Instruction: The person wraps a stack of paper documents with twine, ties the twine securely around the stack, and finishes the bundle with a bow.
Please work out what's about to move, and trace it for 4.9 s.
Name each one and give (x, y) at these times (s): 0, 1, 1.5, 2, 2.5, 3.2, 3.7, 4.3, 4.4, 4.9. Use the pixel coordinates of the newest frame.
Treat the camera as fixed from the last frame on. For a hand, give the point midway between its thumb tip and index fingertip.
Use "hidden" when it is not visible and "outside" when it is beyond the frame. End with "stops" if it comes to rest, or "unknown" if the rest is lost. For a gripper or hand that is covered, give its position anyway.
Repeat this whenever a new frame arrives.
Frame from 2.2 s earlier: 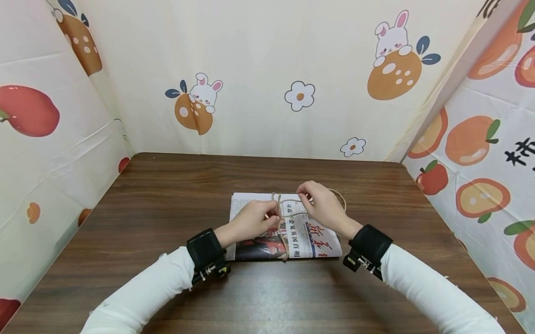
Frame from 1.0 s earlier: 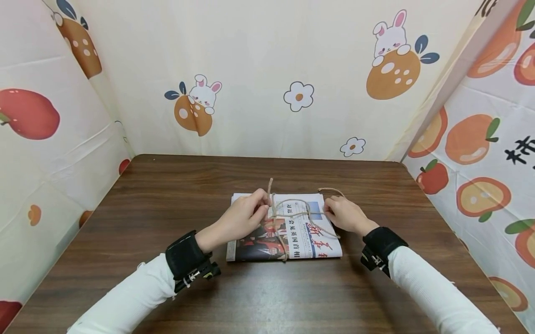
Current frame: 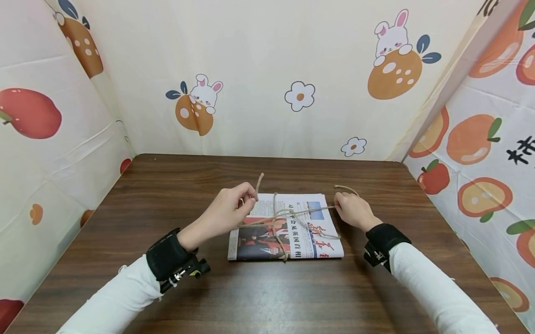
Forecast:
stack of folded newspapers: (284, 225) (284, 225) (284, 225) (285, 225) (286, 225) (283, 223) (278, 222) (280, 217) stops
left hand: (255, 202) (244, 218) (269, 243) (272, 251) (270, 260) (244, 237) (242, 225) (247, 212) (248, 211) (251, 206)
right hand: (339, 207) (330, 209) (324, 211) (320, 208) (320, 206) (327, 212) (317, 227) (311, 230) stops

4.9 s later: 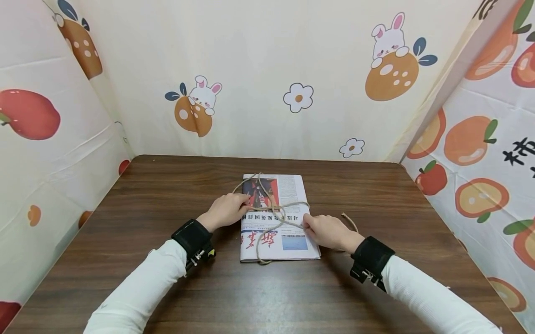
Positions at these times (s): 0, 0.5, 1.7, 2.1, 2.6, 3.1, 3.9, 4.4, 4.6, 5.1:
left hand: (249, 207) (236, 209) (210, 211) (211, 214) (236, 211) (243, 211) (234, 209) (235, 207) (237, 208) (251, 208)
right hand: (308, 230) (320, 213) (326, 207) (324, 209) (312, 211) (308, 211) (314, 207) stops

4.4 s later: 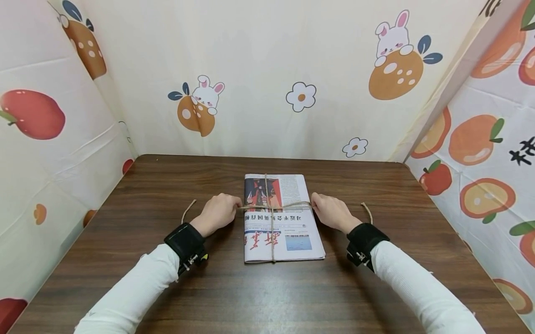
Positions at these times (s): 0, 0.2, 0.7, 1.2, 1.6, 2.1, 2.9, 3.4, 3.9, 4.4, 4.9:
left hand: (237, 207) (239, 207) (254, 208) (268, 209) (273, 218) (274, 220) (272, 222) (271, 223) (272, 222) (264, 218) (252, 216)
right hand: (317, 207) (317, 208) (319, 208) (323, 204) (319, 192) (303, 183) (300, 181) (285, 174) (281, 189) (290, 198) (294, 202)

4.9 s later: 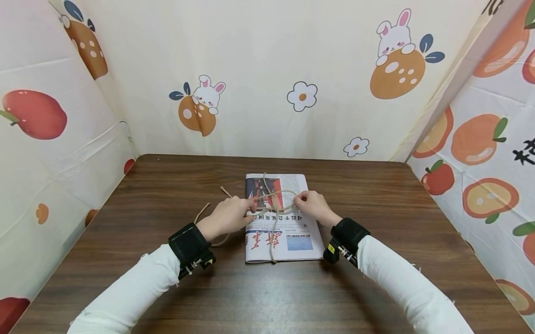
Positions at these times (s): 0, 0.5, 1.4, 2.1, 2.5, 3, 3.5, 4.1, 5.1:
left hand: (253, 216) (242, 202) (214, 219) (225, 182) (250, 176) (270, 173) (270, 166) (257, 180) (250, 187)

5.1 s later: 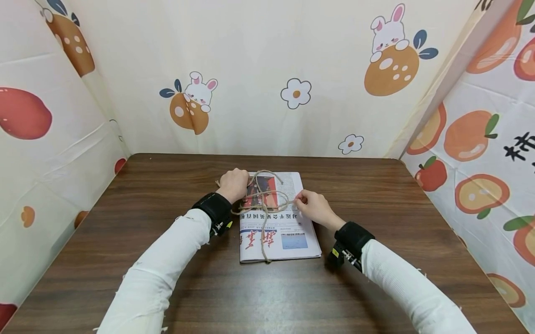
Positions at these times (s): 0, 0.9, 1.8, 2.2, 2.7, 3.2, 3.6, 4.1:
left hand: (244, 186) (264, 185) (234, 197) (233, 201) (231, 201) (232, 205) stops
right hand: (296, 203) (294, 202) (287, 193) (284, 196) (282, 186) (279, 180) (276, 182) (272, 183)

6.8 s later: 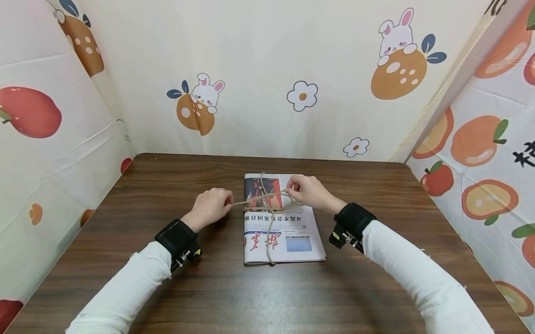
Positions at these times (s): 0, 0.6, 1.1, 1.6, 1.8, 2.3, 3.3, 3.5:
left hand: (230, 206) (224, 207) (209, 207) (224, 208) (238, 207) (251, 208) (224, 207) (221, 208)
right hand: (288, 192) (298, 193) (309, 197) (301, 203) (294, 204) (287, 204) (311, 203) (315, 205)

